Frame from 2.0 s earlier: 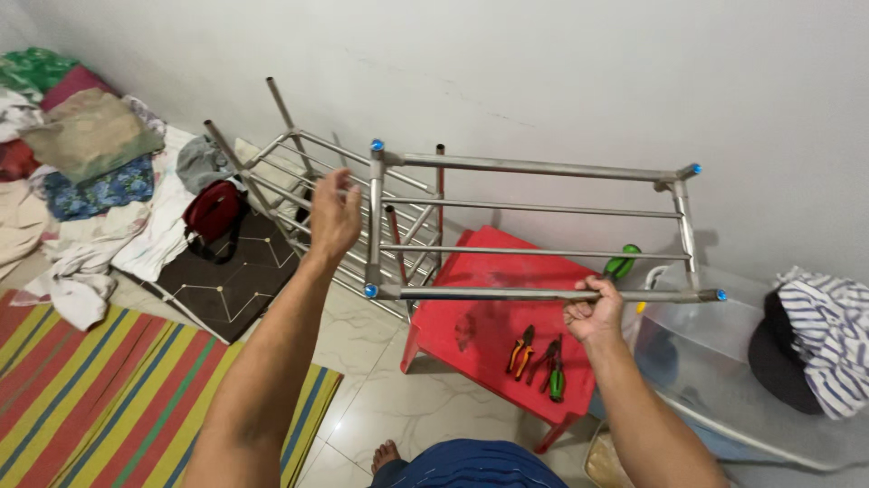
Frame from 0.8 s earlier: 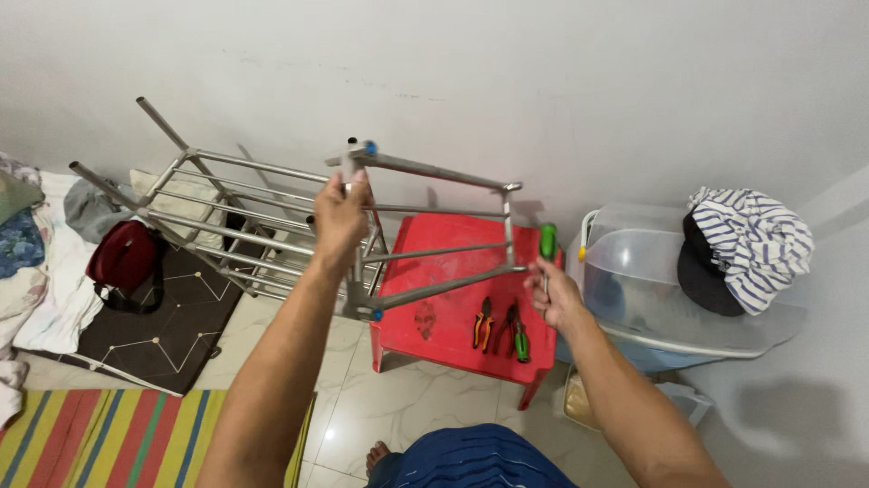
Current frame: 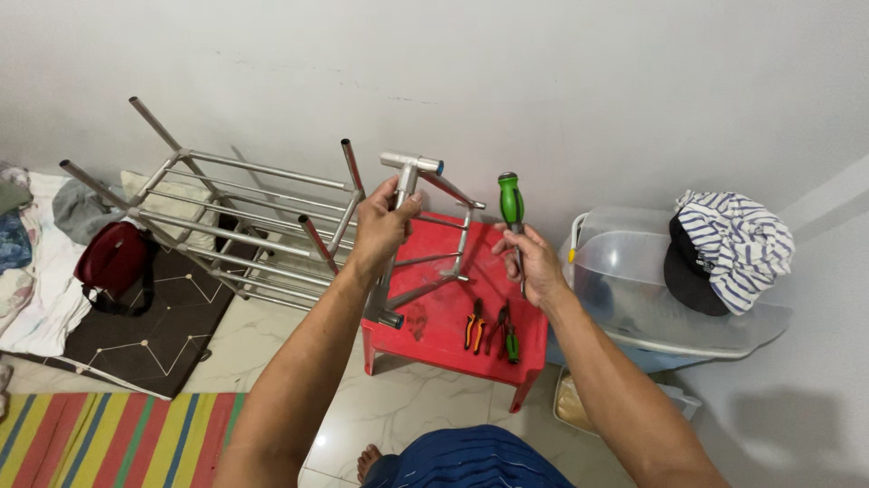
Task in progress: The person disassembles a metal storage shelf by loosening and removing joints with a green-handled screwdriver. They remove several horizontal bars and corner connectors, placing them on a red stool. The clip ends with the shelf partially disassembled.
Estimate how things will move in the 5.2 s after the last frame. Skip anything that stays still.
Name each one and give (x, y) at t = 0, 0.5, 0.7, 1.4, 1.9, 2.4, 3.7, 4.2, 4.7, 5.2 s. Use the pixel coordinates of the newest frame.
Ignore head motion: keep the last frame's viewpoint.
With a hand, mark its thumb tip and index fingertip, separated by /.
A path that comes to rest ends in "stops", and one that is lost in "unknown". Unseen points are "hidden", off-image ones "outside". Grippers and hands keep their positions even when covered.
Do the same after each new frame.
green-handled screwdriver: (515, 218) (510, 218) (517, 216) (502, 218) (444, 208) (472, 178) (464, 187) (464, 181) (468, 183) (474, 188)
metal shelf panel with thin rods: (426, 245) (421, 244) (431, 242) (440, 247) (456, 254) (465, 266) (490, 268) (479, 267) (467, 271) (447, 269)
metal bar with blue-capped corner connectors: (448, 187) (445, 186) (450, 181) (461, 190) (478, 196) (488, 207) (512, 207) (500, 205) (497, 210) (493, 217)
left hand: (418, 197)/(415, 178) (397, 190)/(395, 174) (384, 185)/(384, 176) (373, 182)/(384, 193) (377, 187)/(386, 197) (364, 184)/(372, 202) (367, 198)/(377, 208) (371, 189)/(372, 194) (381, 185)/(381, 188) (385, 183)/(381, 190)
right hand: (511, 233)/(500, 228) (508, 232)/(495, 226) (512, 229)/(504, 226) (492, 233)/(489, 224) (450, 220)/(442, 214) (453, 188)/(459, 177) (446, 193)/(452, 185) (443, 186)/(446, 177) (449, 188)/(448, 179) (454, 192)/(451, 180)

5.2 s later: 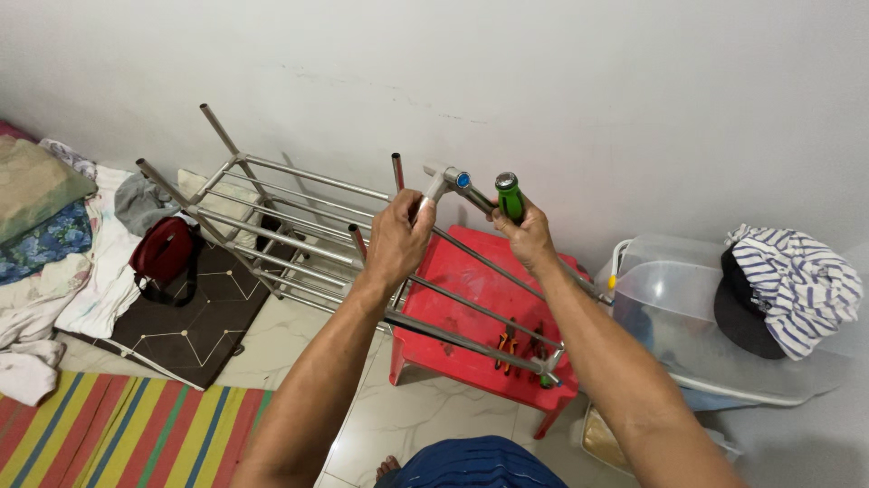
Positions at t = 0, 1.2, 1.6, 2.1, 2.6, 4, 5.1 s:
green-handled screwdriver: (513, 210) (514, 201) (519, 203) (679, 255) (666, 231) (555, 215) (516, 201)
metal shelf panel with thin rods: (482, 289) (462, 288) (462, 289) (463, 250) (457, 255) (383, 271) (310, 282)
metal bar with blue-capped corner connectors: (532, 241) (523, 235) (524, 235) (480, 174) (463, 182) (353, 212) (269, 210)
left hand: (430, 202)/(424, 208) (432, 182)/(424, 172) (430, 174)/(424, 160) (303, 166)/(316, 178) (295, 202)/(306, 204) (447, 206)/(447, 177) (463, 187)/(437, 153)
right hand: (494, 213)/(491, 201) (495, 207)/(496, 195) (500, 206)/(502, 191) (656, 242)/(667, 248) (645, 220)/(643, 222) (533, 208)/(532, 207) (485, 193)/(479, 188)

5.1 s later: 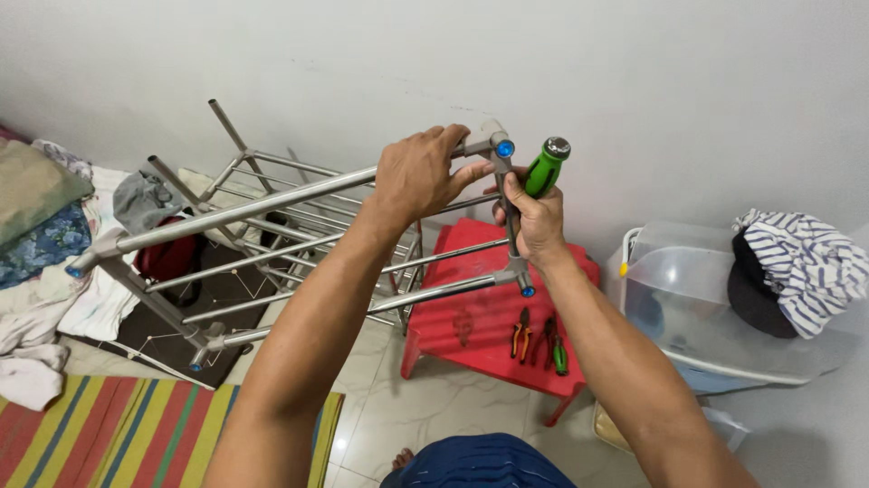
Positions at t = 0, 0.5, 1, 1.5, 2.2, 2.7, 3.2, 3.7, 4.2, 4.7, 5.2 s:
green-handled screwdriver: (538, 182) (534, 179) (543, 176) (553, 190) (634, 185) (652, 189) (669, 185) (664, 180) (680, 182) (667, 188) (670, 206)
metal shelf panel with thin rods: (339, 264) (340, 266) (373, 280) (369, 285) (419, 248) (414, 229) (425, 233) (427, 241) (426, 276) (425, 273) (433, 269)
metal bar with blue-capped corner connectors: (299, 194) (300, 204) (326, 218) (334, 215) (405, 157) (426, 127) (421, 127) (425, 136) (444, 148) (441, 162) (457, 179)
left hand: (491, 166)/(463, 135) (493, 156)/(469, 133) (502, 158)/(474, 142) (515, 163)/(489, 147) (222, 189)/(158, 181) (188, 159)/(174, 159) (197, 150)/(189, 155) (214, 161)/(199, 153) (253, 183)/(230, 176) (256, 184)/(234, 176) (279, 183)/(270, 181)
right hand: (508, 175)/(501, 170) (500, 173)/(492, 161) (512, 172)/(506, 167) (525, 177)/(520, 182) (616, 167)/(610, 171) (635, 169)/(617, 168) (650, 164)/(638, 161) (640, 165)/(634, 164) (655, 167)/(646, 168) (636, 178)/(640, 169) (646, 182)/(646, 195)

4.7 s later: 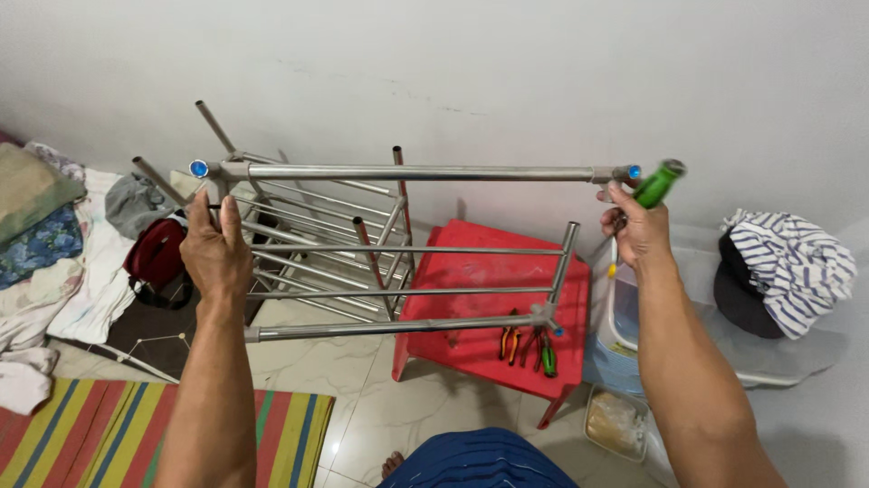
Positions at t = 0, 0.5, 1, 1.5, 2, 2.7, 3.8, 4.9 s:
green-handled screwdriver: (646, 197) (648, 215) (642, 226) (648, 240) (678, 261) (661, 269) (650, 278) (630, 303)
metal shelf panel with thin rods: (405, 283) (412, 279) (415, 281) (420, 279) (443, 285) (477, 289) (473, 288) (467, 305)
metal bar with blue-capped corner connectors: (418, 172) (435, 190) (442, 195) (455, 200) (524, 158) (543, 203) (541, 217) (530, 242)
left hand: (231, 197)/(209, 188) (253, 196)/(246, 193) (264, 197)/(254, 190) (295, 198)/(270, 186) (354, 205)/(327, 197) (393, 233)/(371, 247) (384, 254)/(368, 289) (368, 290)/(357, 318)
right hand: (615, 186)/(620, 177) (624, 192)/(626, 204) (635, 197)/(624, 221) (640, 212)/(625, 235) (676, 231)/(653, 247) (655, 244)/(644, 265) (642, 253)/(632, 273) (625, 279)/(618, 295)

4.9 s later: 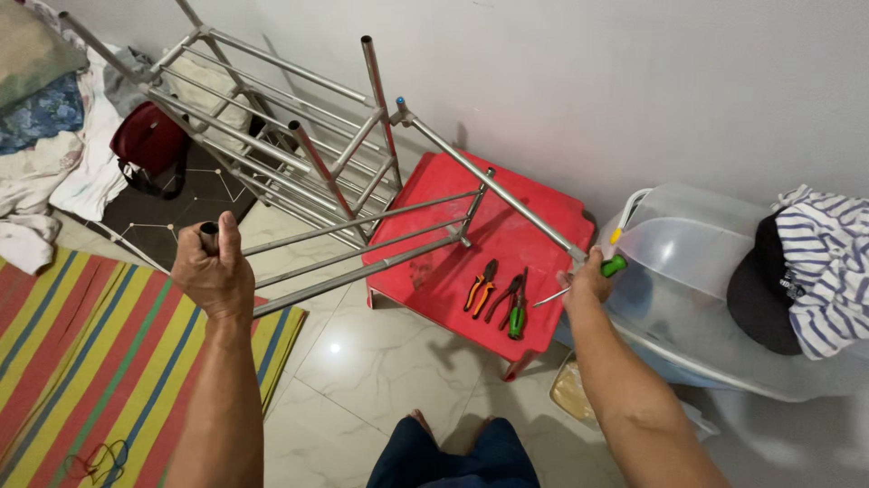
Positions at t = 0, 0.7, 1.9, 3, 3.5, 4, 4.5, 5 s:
green-handled screwdriver: (599, 274) (586, 288) (580, 293) (488, 228) (477, 227) (493, 211) (482, 199) (480, 197)
metal shelf panel with thin rods: (367, 247) (349, 252) (385, 237) (400, 267) (447, 271) (465, 252) (463, 245) (447, 267)
metal bar with blue-capped corner connectors: (492, 186) (503, 205) (444, 230) stops
left hand: (230, 213)/(220, 243) (188, 228)/(185, 276) (221, 218)/(230, 254) (235, 205)/(244, 235) (249, 201)/(258, 226) (290, 229)/(254, 215) (276, 208)/(224, 170) (210, 192)/(181, 162)
right hand: (599, 246)/(590, 262) (585, 258)/(569, 280) (574, 269)/(572, 288) (462, 229)/(477, 202) (441, 236)/(470, 218) (458, 221)/(493, 208) (450, 211)/(483, 198) (444, 217)/(482, 203)

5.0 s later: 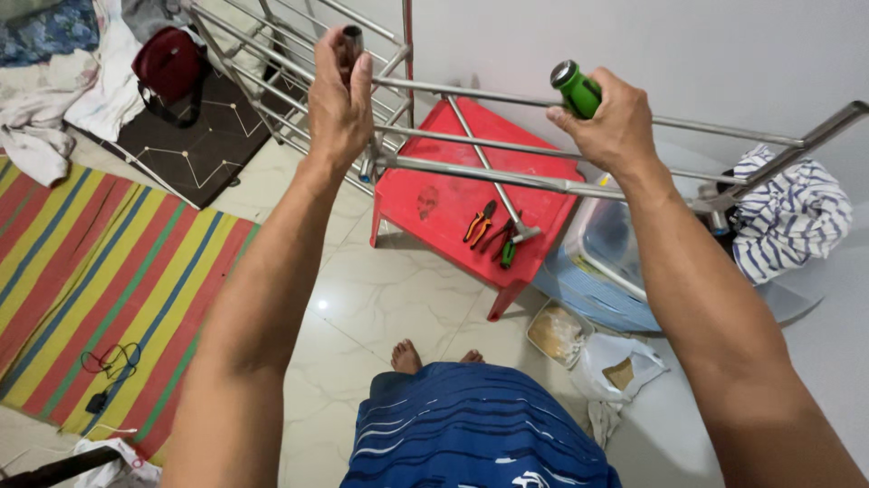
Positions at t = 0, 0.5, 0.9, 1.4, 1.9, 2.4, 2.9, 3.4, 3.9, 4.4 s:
green-handled screwdriver: (584, 98) (580, 94) (594, 92) (598, 92) (585, 94) (531, 39) (539, 48) (554, 51) (564, 36) (561, 33)
metal shelf panel with thin rods: (550, 152) (563, 155) (560, 156) (499, 130) (428, 169) (457, 172) (484, 147) (502, 134) (528, 136) (541, 138)
left hand: (366, 55)/(344, 24) (355, 69)/(372, 73) (371, 107)/(386, 103) (341, 100)/(326, 74) (330, 27)/(302, 6) (443, 51)/(425, 11) (483, 59)/outside (511, 79)/(495, 25) (528, 50)/(516, 22) (528, 46)/(512, 19)
right hand: (548, 113)/(583, 104) (545, 110)/(578, 97) (556, 110)/(587, 99) (555, 102)/(579, 98) (543, 94)/(569, 91) (488, 54)/(518, 13) (506, 75)/(532, 53) (522, 70)/(550, 51) (539, 55)/(557, 42) (539, 47)/(560, 42)

